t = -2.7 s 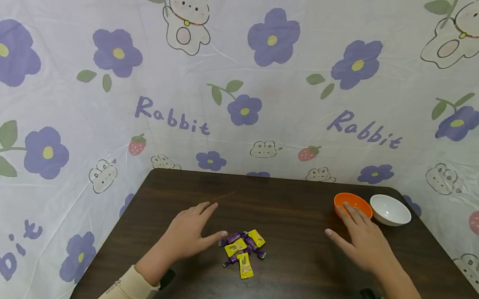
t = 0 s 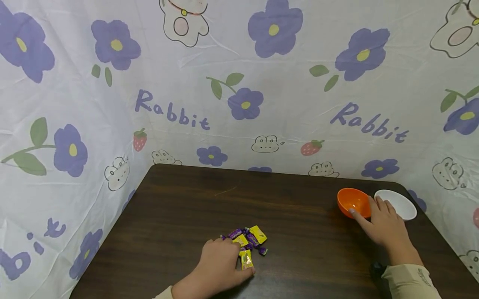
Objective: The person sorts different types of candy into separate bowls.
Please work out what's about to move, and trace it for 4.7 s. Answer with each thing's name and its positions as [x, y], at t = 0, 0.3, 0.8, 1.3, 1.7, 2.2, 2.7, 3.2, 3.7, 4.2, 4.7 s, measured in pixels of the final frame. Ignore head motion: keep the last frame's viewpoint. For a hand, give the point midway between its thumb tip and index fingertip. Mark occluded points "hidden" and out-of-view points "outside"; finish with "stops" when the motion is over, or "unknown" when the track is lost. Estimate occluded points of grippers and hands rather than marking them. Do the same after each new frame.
yellow wrapped candy: [246, 261] [247, 261] [248, 259] [250, 259] [253, 260] [256, 263] [261, 260] [268, 253] [273, 250] [280, 244] [293, 237]
left hand: [247, 258] [248, 255] [244, 257] [250, 255] [249, 254] [252, 255] [259, 250] [269, 245] [274, 241] [280, 236] [293, 230]

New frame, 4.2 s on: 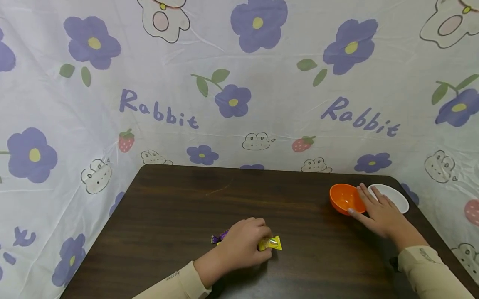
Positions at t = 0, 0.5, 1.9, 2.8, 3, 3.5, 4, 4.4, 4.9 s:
yellow wrapped candy: [271, 243] [285, 236] [326, 202] [339, 201] [345, 204] stops
left hand: [271, 235] [284, 229] [319, 198] [333, 190] [327, 191] [297, 194] [272, 206] [260, 216] [253, 221]

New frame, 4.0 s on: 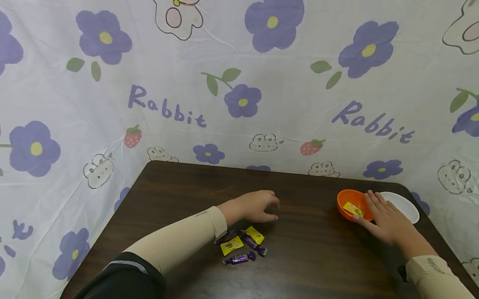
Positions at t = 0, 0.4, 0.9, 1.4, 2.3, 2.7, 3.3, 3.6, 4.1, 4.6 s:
yellow wrapped candy: [254, 235] [254, 235] [254, 235] [255, 236] [259, 236] [261, 236] [262, 236] [262, 234] [260, 233] [267, 233]
left hand: [278, 209] [265, 218] [258, 224] [258, 225] [263, 229] [263, 230] [264, 227] [263, 224] [264, 227] [270, 227]

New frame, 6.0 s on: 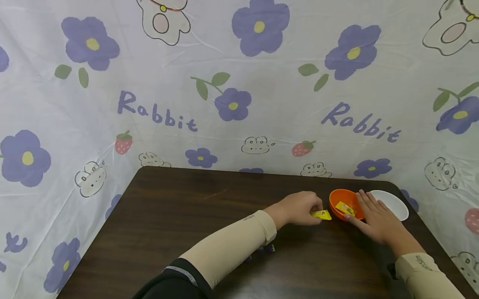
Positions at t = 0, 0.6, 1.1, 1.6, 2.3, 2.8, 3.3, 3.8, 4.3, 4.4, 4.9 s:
yellow wrapped candy: [322, 215] [330, 207] [340, 206] [347, 206] stops
left hand: [316, 211] [325, 204] [333, 200] [320, 200] [295, 198] [273, 207] [254, 218] [238, 231] [234, 239] stops

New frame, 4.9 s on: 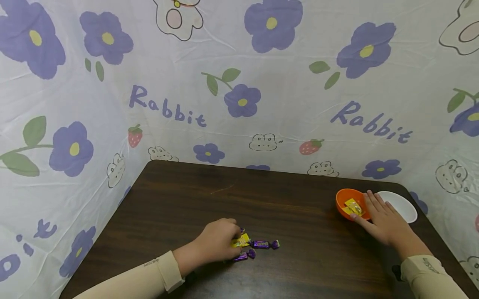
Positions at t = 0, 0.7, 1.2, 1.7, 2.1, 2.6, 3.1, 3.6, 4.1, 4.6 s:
yellow wrapped candy: [242, 241] [245, 244] [246, 242] [253, 237] [268, 233] [297, 229] [319, 220] [335, 211] [339, 205] [348, 205]
left hand: [239, 237] [241, 239] [246, 235] [253, 230] [268, 227] [293, 224] [314, 218] [327, 209] [333, 202] [341, 196]

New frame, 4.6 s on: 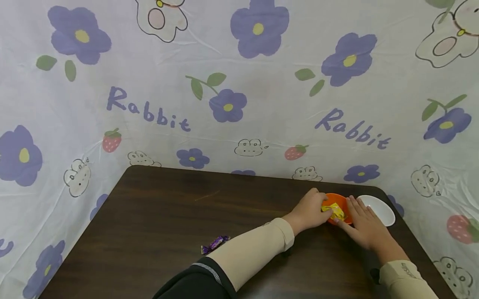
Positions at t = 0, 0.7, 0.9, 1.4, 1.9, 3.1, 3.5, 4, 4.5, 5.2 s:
purple wrapped candy: [251, 256] [251, 256] [251, 256] [251, 256] [251, 256] [253, 254] [254, 253] [253, 254] [254, 254] [276, 241]
left hand: [326, 200] [306, 200] [300, 201] [284, 213] [268, 227] [260, 241] [260, 245] [255, 249] [253, 248] [274, 236]

